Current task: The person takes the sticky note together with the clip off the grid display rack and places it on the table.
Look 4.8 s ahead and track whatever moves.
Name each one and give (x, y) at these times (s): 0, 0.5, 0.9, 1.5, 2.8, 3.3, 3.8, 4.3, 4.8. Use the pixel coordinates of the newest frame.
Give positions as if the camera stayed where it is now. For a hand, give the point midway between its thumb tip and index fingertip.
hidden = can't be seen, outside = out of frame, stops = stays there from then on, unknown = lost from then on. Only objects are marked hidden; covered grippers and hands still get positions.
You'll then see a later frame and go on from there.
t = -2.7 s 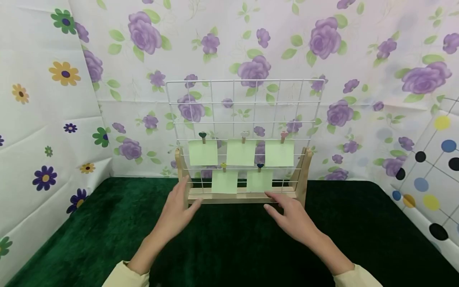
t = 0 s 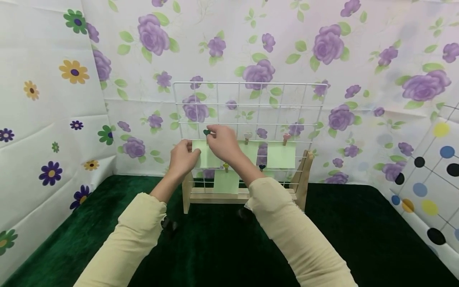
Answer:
light green sticky note: (207, 155) (209, 155) (208, 154) (209, 154) (203, 177) (210, 202) (197, 215) (180, 224) (167, 227)
wooden clip with green heart: (207, 134) (206, 137) (206, 137) (207, 138) (223, 160) (240, 181) (257, 196) (276, 208) (297, 216)
left hand: (194, 146) (193, 144) (194, 143) (194, 143) (190, 163) (199, 187) (190, 197) (173, 208) (160, 211)
right hand: (206, 131) (203, 132) (202, 134) (203, 135) (220, 156) (237, 176) (253, 191) (271, 201) (291, 209)

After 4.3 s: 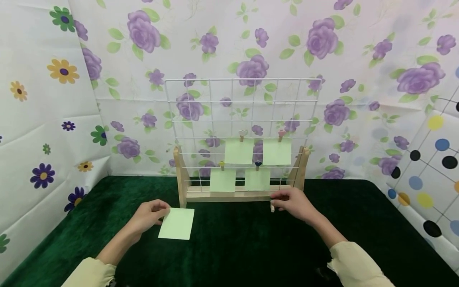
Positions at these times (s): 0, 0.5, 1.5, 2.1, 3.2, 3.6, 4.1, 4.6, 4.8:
light green sticky note: (176, 223) (163, 226) (159, 225) (158, 227) (159, 232) stops
wooden clip with green heart: (273, 205) (293, 213) (314, 218) stops
left hand: (169, 208) (156, 211) (151, 211) (149, 213) (152, 197) (168, 188) (190, 177) (210, 166) (214, 162)
right hand: (267, 198) (288, 205) (307, 211) (307, 209) (303, 181) (296, 171) (278, 163) (260, 151) (256, 145)

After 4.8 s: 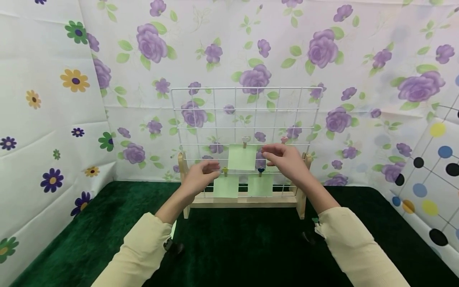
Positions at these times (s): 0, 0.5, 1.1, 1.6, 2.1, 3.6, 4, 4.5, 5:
light green sticky note: (242, 158) (242, 158) (242, 158) (242, 158) (242, 158) (244, 167) (236, 179) (226, 198) (212, 213)
wooden clip with white heart: (245, 142) (245, 142) (245, 141) (245, 142) (244, 142) (245, 145) (250, 165) (262, 180) (282, 195)
left hand: (218, 167) (222, 161) (229, 159) (230, 159) (230, 159) (231, 169) (224, 179) (212, 197) (199, 212)
right hand: (258, 151) (248, 140) (241, 137) (240, 138) (239, 139) (241, 140) (247, 160) (258, 175) (275, 189)

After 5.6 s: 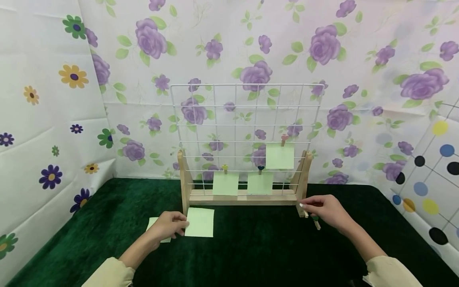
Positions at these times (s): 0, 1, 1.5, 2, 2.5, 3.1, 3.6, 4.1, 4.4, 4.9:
light green sticky note: (199, 222) (191, 222) (188, 227) stops
wooden clip with white heart: (303, 210) (324, 219) (324, 221) stops
left hand: (187, 220) (176, 224) (172, 225) (171, 223) (175, 211) (189, 201) (210, 189) (233, 172) (243, 164) (256, 156)
right hand: (297, 202) (317, 213) (316, 214) (316, 214) (318, 206) (315, 193) (310, 172) (300, 150) (292, 141) (284, 136)

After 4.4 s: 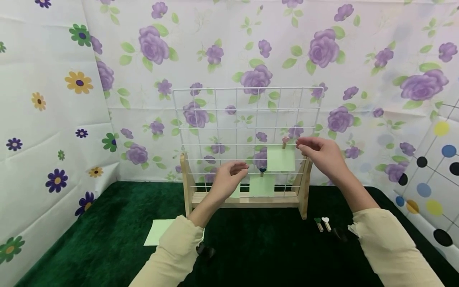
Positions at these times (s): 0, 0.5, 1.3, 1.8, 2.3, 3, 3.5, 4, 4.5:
light green sticky note: (281, 158) (281, 158) (282, 159) (281, 158) (280, 158) (279, 168) (276, 184) (263, 199) (250, 216)
wooden clip with pink heart: (285, 142) (285, 142) (283, 143) (283, 143) (283, 142) (285, 140) (293, 149) (294, 166) (301, 185)
left hand: (244, 166) (257, 158) (267, 156) (266, 156) (265, 155) (264, 165) (259, 182) (247, 196) (236, 210)
right hand: (293, 143) (285, 138) (277, 139) (277, 138) (278, 140) (280, 136) (286, 145) (288, 162) (295, 180)

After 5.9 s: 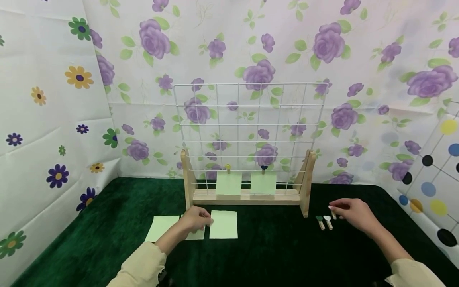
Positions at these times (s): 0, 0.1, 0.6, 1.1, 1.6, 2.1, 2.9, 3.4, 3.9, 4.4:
wooden clip with pink heart: (332, 211) (333, 213) (334, 219) stops
left hand: (210, 219) (210, 219) (206, 218) (202, 216) (198, 213) (196, 203) (206, 186) (213, 179) (214, 175) (217, 174)
right hand: (324, 205) (325, 207) (327, 213) (327, 214) (329, 214) (330, 206) (298, 184) (263, 179) (236, 170) (232, 165)

